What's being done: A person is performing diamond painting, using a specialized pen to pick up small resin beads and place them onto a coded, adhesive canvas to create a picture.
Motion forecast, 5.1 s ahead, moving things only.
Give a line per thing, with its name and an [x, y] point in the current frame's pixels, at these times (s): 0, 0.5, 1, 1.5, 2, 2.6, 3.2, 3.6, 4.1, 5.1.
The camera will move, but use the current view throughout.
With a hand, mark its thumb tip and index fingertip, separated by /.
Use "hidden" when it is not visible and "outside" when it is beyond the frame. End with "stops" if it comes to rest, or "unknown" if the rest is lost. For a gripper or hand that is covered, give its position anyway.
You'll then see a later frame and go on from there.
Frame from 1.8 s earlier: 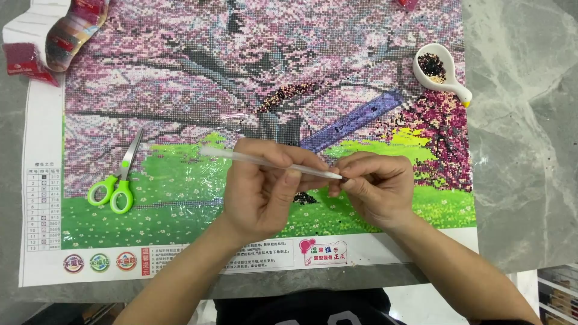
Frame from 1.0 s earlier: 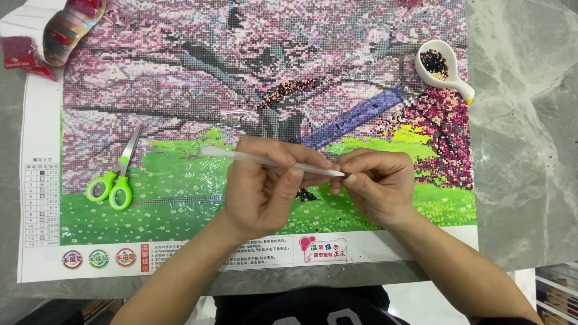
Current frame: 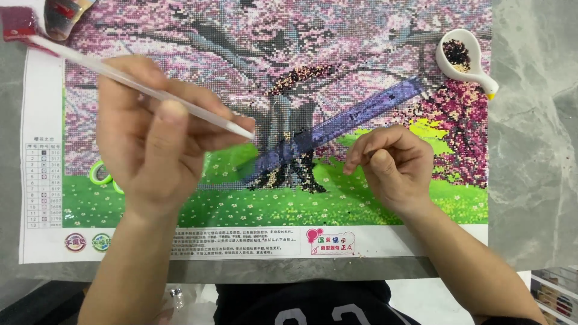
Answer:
translucent white diamond painting pen: [144, 88] [167, 93] [225, 114] [225, 114] [223, 111] [269, 144] [355, 205] [354, 203] [300, 160] [277, 166]
translucent purple ruler: [331, 130] [325, 127] [327, 134] [325, 134] [326, 133] [336, 134] [349, 137] [351, 137] [351, 135] [335, 131]
left hand: [177, 102]/[168, 88] [202, 108]/[193, 94] [231, 130]/[229, 121] [228, 130]/[229, 121] [228, 128]/[229, 119] [292, 169]/[293, 157] [354, 212]/[353, 204] [354, 211]/[358, 202] [312, 176]/[308, 158] [305, 178]/[296, 167]
right hand: [376, 157]/[368, 152] [313, 169]/[319, 162] [311, 169]/[319, 164] [313, 169]/[320, 165] [315, 168]/[322, 167] [324, 153]/[328, 150] [328, 151]/[334, 147] [328, 154]/[333, 148] [332, 149]/[338, 144] [345, 207]/[365, 196]

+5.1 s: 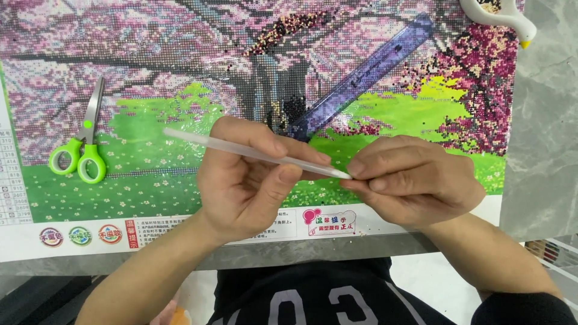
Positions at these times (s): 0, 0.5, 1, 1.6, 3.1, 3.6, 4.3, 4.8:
translucent white diamond painting pen: [257, 154] [254, 162] [259, 157] [246, 132] [253, 102] [278, 118] [306, 133] [303, 129]
left hand: [294, 167]/[282, 153] [290, 175]/[275, 158] [291, 175]/[280, 156] [280, 157]/[270, 128] [280, 119]/[277, 97] [298, 138]/[297, 118] [312, 141]/[316, 127] [311, 139]/[314, 130]
right hand: [346, 192]/[370, 183] [358, 199]/[382, 192] [355, 201]/[382, 188] [355, 184]/[369, 155] [343, 124]/[324, 140] [359, 121]/[329, 139] [361, 109]/[345, 129] [388, 90]/[349, 99]

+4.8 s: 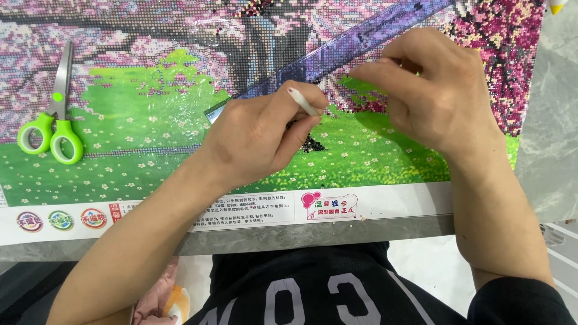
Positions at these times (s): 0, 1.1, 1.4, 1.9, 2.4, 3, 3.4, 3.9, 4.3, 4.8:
translucent white diamond painting pen: [304, 103] [289, 98] [308, 102] [297, 87] [347, 76] [347, 77] [324, 58] [280, 74] [329, 107] [334, 113]
left hand: [313, 116]/[317, 105] [310, 108]/[311, 96] [318, 107]/[322, 93] [327, 98]/[325, 83] [362, 88]/[366, 76] [358, 86]/[363, 74] [354, 75]/[353, 62] [317, 91]/[312, 74] [348, 108]/[350, 101] [351, 110]/[351, 105]
right hand: [401, 59]/[357, 69] [364, 63]/[363, 62] [345, 95]/[359, 93] [398, 25]/[402, 41] [408, 26]/[418, 40] [418, 32]/[419, 42] [432, 17]/[423, 19] [395, 49]/[395, 50] [387, 61]/[399, 59] [383, 61]/[395, 62]

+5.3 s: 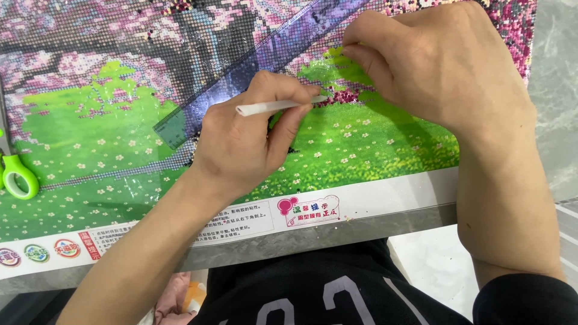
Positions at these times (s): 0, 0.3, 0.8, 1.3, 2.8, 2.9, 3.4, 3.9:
translucent white diamond painting pen: [281, 106] [276, 103] [123, 109] [193, 176] [205, 179] [211, 169] [131, 171] [152, 179]
left hand: [304, 105]/[304, 95] [303, 104]/[302, 94] [211, 113]/[175, 98] [234, 169]/[247, 161] [241, 173]/[262, 170] [249, 168]/[272, 156] [192, 175]/[169, 160] [214, 179]/[190, 166]
right hand: [352, 39]/[377, 41] [354, 38]/[368, 38] [311, 117]/[317, 71] [321, 152]/[331, 47] [317, 148]/[349, 53] [317, 147]/[345, 55] [349, 121]/[374, 66] [348, 110]/[369, 65]

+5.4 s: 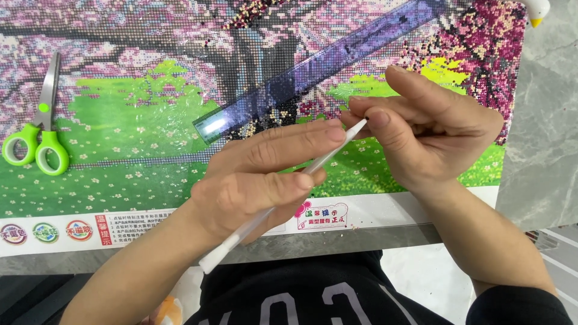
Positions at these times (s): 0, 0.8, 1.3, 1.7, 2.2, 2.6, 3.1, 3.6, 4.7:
translucent white diamond painting pen: [284, 194] [284, 190] [226, 117] [239, 76] [266, 74] [281, 74] [274, 65] [251, 44] [265, 56]
translucent purple ruler: [319, 68] [319, 68] [318, 66] [315, 52] [315, 34] stops
left hand: [328, 182]/[321, 170] [323, 173]/[327, 166] [283, 105]/[285, 98] [275, 81]/[257, 44] [287, 81]/[290, 55] [297, 81]/[297, 56] [292, 74]/[296, 56] [278, 57]/[271, 37] [289, 74]/[286, 55]
right hand: [372, 106]/[391, 69] [371, 103]/[390, 69] [347, 78]/[334, 77] [335, 66]/[320, 56] [341, 54]/[320, 50] [348, 56]/[328, 53] [355, 54]/[335, 45] [336, 78]/[311, 82] [335, 83]/[314, 90]

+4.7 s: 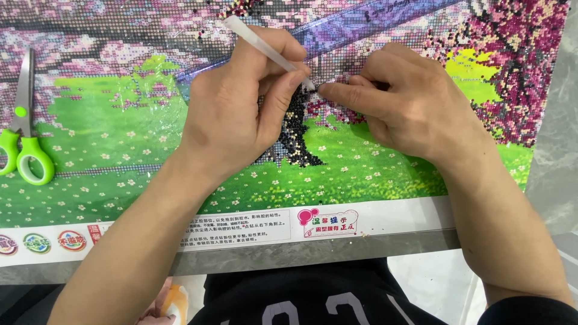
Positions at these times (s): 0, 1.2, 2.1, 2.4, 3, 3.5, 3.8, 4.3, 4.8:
translucent white diamond painting pen: [270, 53] [242, 45] [219, 78] [216, 63] [218, 58] stops
left hand: [298, 74]/[295, 52] [285, 59]/[274, 42] [272, 78]/[264, 61] [268, 67]/[258, 53] [268, 61]/[260, 47] [270, 62]/[265, 47] [273, 61]/[265, 46] [271, 64]/[267, 47] [268, 60]/[264, 46]
right hand: [350, 82]/[325, 89] [379, 74]/[351, 65] [369, 87]/[342, 68] [360, 80]/[344, 64] [319, 119]/[315, 81] [321, 120]/[322, 80] [312, 146]/[305, 78] [311, 146]/[309, 77] [305, 150]/[301, 70]

